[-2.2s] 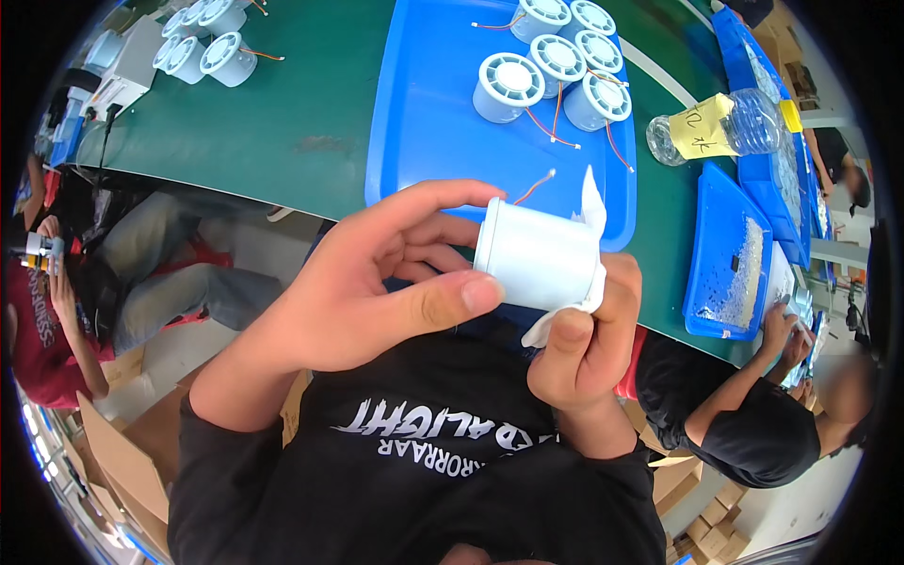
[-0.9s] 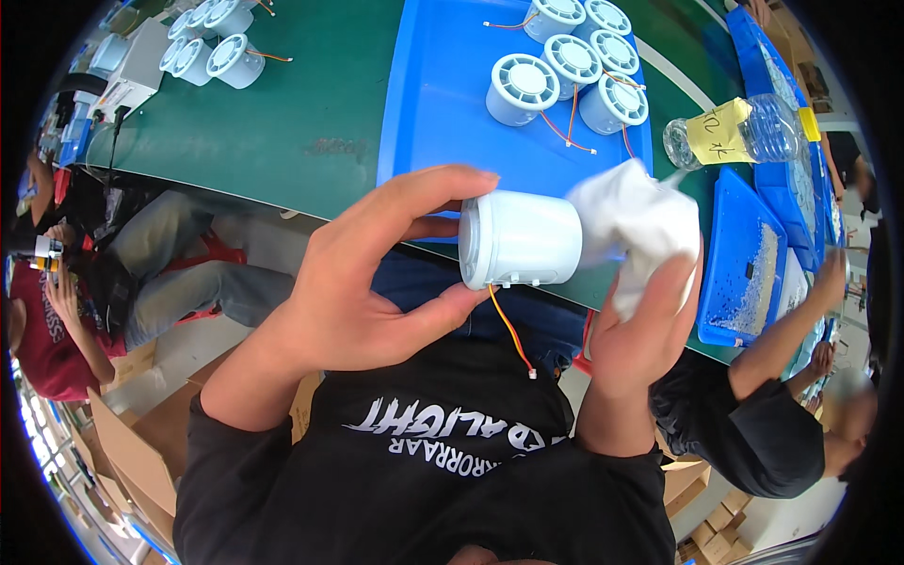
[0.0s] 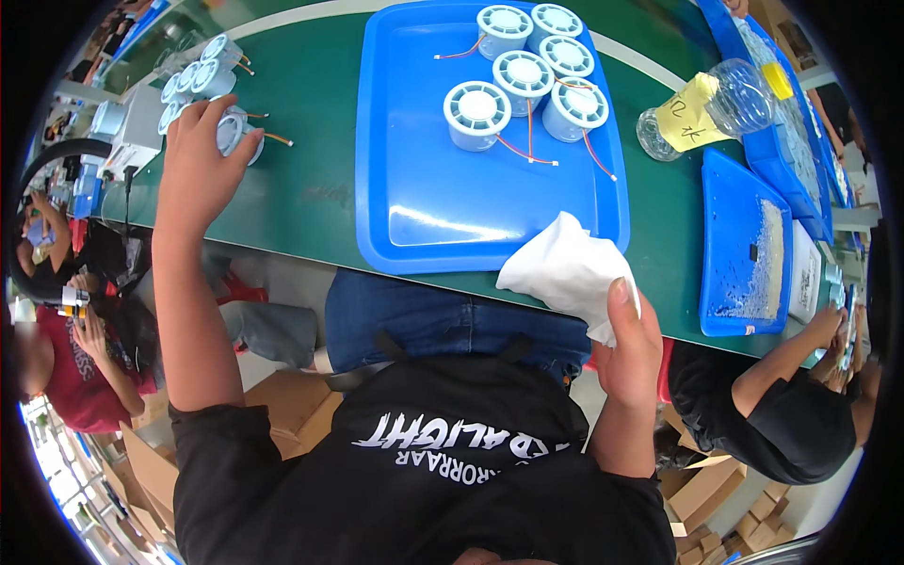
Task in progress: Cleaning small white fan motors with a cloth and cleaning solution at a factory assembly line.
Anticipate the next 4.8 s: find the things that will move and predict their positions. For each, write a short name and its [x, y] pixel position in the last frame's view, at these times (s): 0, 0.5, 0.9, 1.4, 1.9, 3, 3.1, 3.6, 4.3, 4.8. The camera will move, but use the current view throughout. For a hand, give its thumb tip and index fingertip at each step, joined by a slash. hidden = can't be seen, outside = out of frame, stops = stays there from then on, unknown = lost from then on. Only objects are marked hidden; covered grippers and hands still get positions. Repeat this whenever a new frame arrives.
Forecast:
white cleaning cloth: [572, 274] [525, 296] [619, 244] [464, 254] [508, 230] [523, 223] [527, 221] [488, 209] [529, 331] [546, 296]
white fan motor with wire: [476, 114] [476, 125] [474, 248] [427, 292] [476, 283] [491, 281] [495, 278] [482, 283] [489, 285] [494, 274]
left hand: [252, 128]/[235, 93] [482, 159]/[491, 94] [479, 303]/[467, 188] [458, 336]/[433, 244] [486, 350]/[462, 236] [497, 331]/[474, 219] [498, 329]/[473, 214] [488, 333]/[465, 227] [453, 301]/[468, 274] [464, 331]/[457, 208]
right hand: [620, 280]/[583, 253] [587, 302]/[540, 277] [678, 270]/[631, 209] [459, 378]/[466, 285] [512, 255]/[495, 235] [505, 271]/[507, 239] [509, 264]/[512, 233] [504, 259]/[502, 227] [553, 307]/[518, 286] [550, 326]/[543, 295]

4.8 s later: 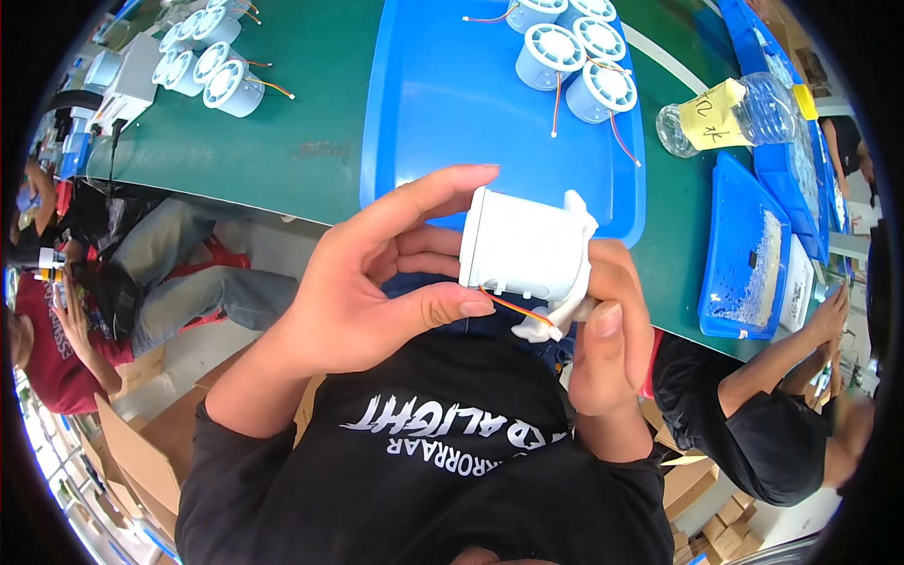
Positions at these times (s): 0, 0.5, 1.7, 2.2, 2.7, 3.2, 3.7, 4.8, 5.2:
white cleaning cloth: [572, 275] [573, 297] [609, 242] [636, 265] [484, 186] [606, 212] [472, 186] [560, 281] [478, 323]
white fan motor with wire: [523, 246] [527, 254] [534, 254] [520, 252] [467, 247] [505, 237] [476, 234] [265, 33] [264, 37]
white fan motor with wire: [535, 11] [535, 11] [535, 11] [535, 11] [535, 11] [535, 11] [535, 11] [535, 11] outside
left hand: [482, 306]/[486, 170] [467, 302]/[508, 208] [489, 279]/[500, 190] [461, 283]/[488, 205] [453, 287]/[463, 181] [464, 287]/[467, 179] [473, 283]/[468, 181] [261, 39]/[245, 10] [528, 17]/outside
right hand: [577, 307]/[565, 274] [597, 231]/[557, 251] [536, 305]/[555, 284] [701, 242]/[622, 189] [504, 315]/[511, 227] [662, 237]/[597, 180] [512, 273]/[504, 196] [615, 257]/[558, 228] [546, 277]/[465, 267]

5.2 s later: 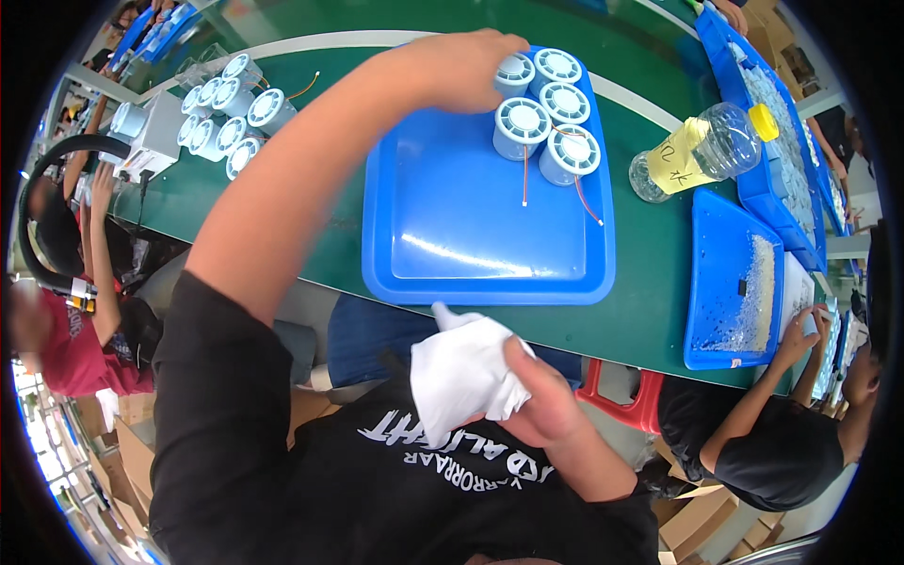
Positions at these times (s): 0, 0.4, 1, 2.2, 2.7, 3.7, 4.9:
white cleaning cloth: [463, 373] [552, 331] [535, 227] [469, 255] [522, 245] [542, 313] [520, 349]
white fan motor with wire: [513, 73] [429, 124] [388, 314] [423, 308] [470, 295] [462, 293] [474, 315]
left hand: [501, 88]/[516, 41] [437, 152]/[421, 84] [401, 348]/[398, 249] [450, 352]/[425, 264] [458, 329]/[453, 238] [462, 327]/[444, 264] [456, 349]/[469, 275]
right hand: [518, 332]/[455, 324] [620, 303]/[551, 281] [606, 204]/[548, 175] [456, 282]/[454, 269] [516, 265]/[492, 251] [604, 267]/[523, 261] [536, 310]/[506, 309]

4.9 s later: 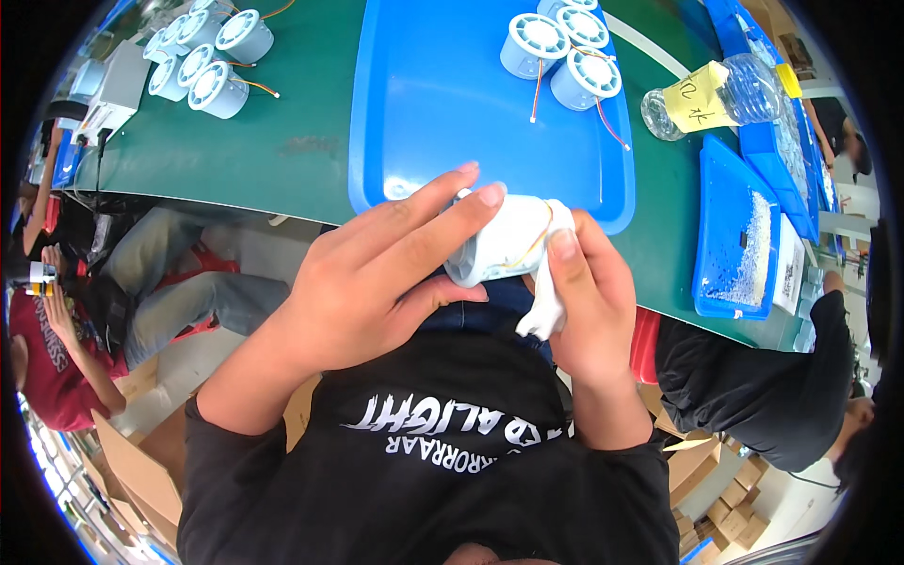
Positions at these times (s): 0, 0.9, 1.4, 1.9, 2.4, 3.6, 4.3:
white cleaning cloth: [548, 282] [552, 271] [563, 280] [591, 266] [589, 254] [598, 252] [592, 261]
white fan motor with wire: [500, 237] [506, 224] [518, 235] [535, 239] [523, 249] [285, 55] [246, 66]
left hand: [469, 284]/[499, 186] [462, 273]/[470, 181] [462, 275]/[493, 182] [490, 260]/[487, 189] [456, 285]/[498, 206] [287, 88]/[277, 25] [582, 267]/[589, 229]
right hand: [570, 234]/[528, 235] [563, 230]/[541, 234] [578, 228]/[549, 246] [555, 285]/[566, 256] [623, 195]/[555, 185] [633, 244]/[598, 204] [622, 257]/[609, 238]

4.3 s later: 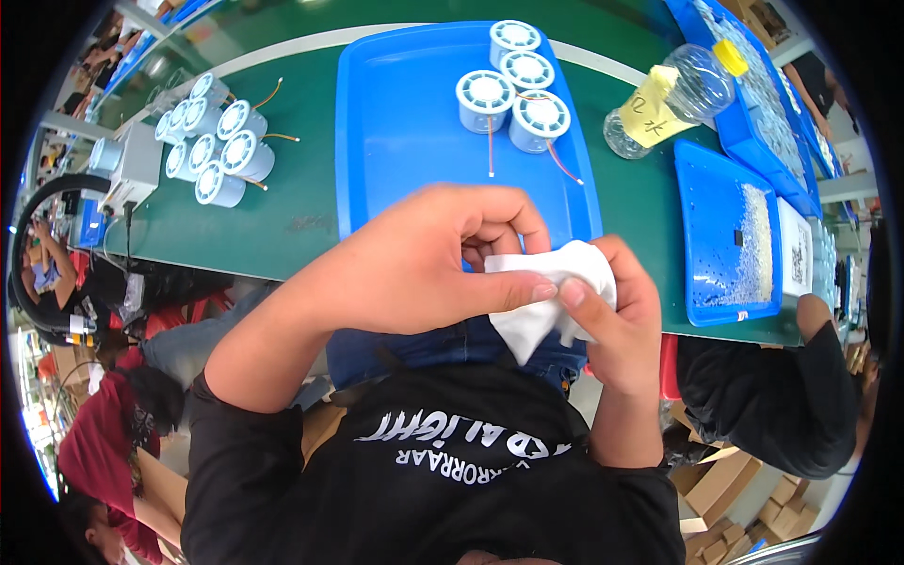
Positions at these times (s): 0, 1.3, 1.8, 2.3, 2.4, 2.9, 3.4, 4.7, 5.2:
white cleaning cloth: [548, 294] [534, 292] [482, 274] [567, 262] [550, 263] [508, 267] hidden [398, 170] [400, 136]
white fan motor with wire: [484, 100] [449, 166] [446, 198] [449, 189] [448, 186] [451, 192] [427, 202] [387, 212] [400, 184]
left hand: [535, 301]/[539, 266] [450, 203]/[434, 130] [445, 236]/[432, 161] [453, 224]/[441, 155] [453, 223]/[438, 154] [449, 228]/[436, 160] [424, 238]/[407, 165] [427, 247]/[389, 183] [421, 218]/[393, 167]
right hand: [576, 286]/[568, 268] [569, 277]/[538, 251] [500, 242]/[471, 230] [593, 231]/[560, 212] [576, 235]/[552, 214] [515, 236]/[494, 217] unknown

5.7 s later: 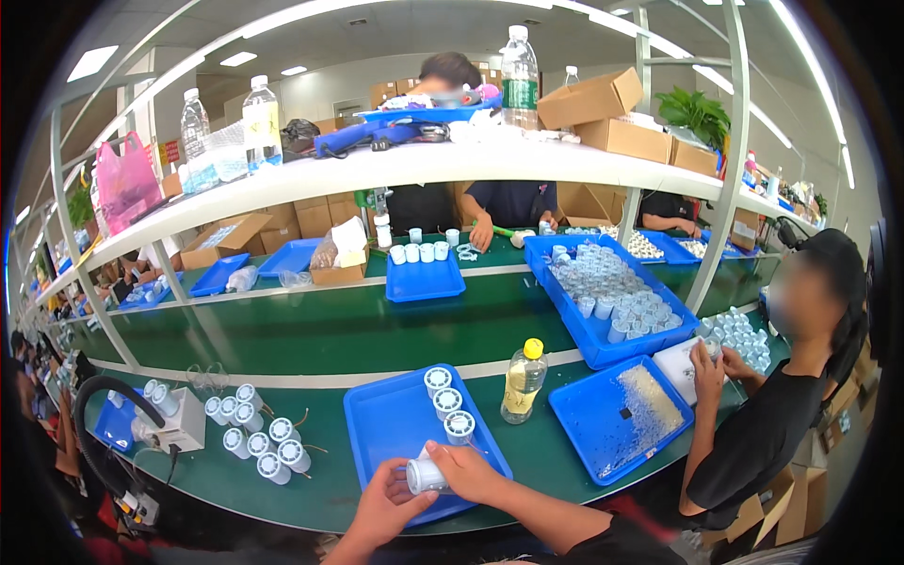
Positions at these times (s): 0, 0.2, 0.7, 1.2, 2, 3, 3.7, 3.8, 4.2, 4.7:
white cleaning cloth: [431, 455] [418, 454] [423, 461] [435, 458] [420, 466] [476, 455] [482, 462] [481, 460] [509, 405] [653, 506]
white fan motor with wire: [425, 476] [415, 479] [420, 480] [429, 476] [420, 481] [447, 470] [456, 455] [455, 452] [460, 428] [445, 455]
left hand: [434, 496]/[412, 466] [423, 493]/[411, 473] [422, 491]/[413, 473] [438, 495]/[420, 464] [436, 491]/[421, 467] [442, 500]/[425, 458] [452, 487]/[427, 438] [452, 484]/[428, 435] [457, 462]/[434, 410] [444, 478]/[427, 438]
right hand: [429, 448]/[423, 466] [426, 480]/[424, 471] [424, 484]/[428, 473] [432, 464]/[434, 463] [432, 484]/[428, 465] [468, 484]/[464, 474] [479, 458]/[473, 458] [479, 455]/[472, 454] [497, 445]/[500, 421] [648, 489]/[638, 479]

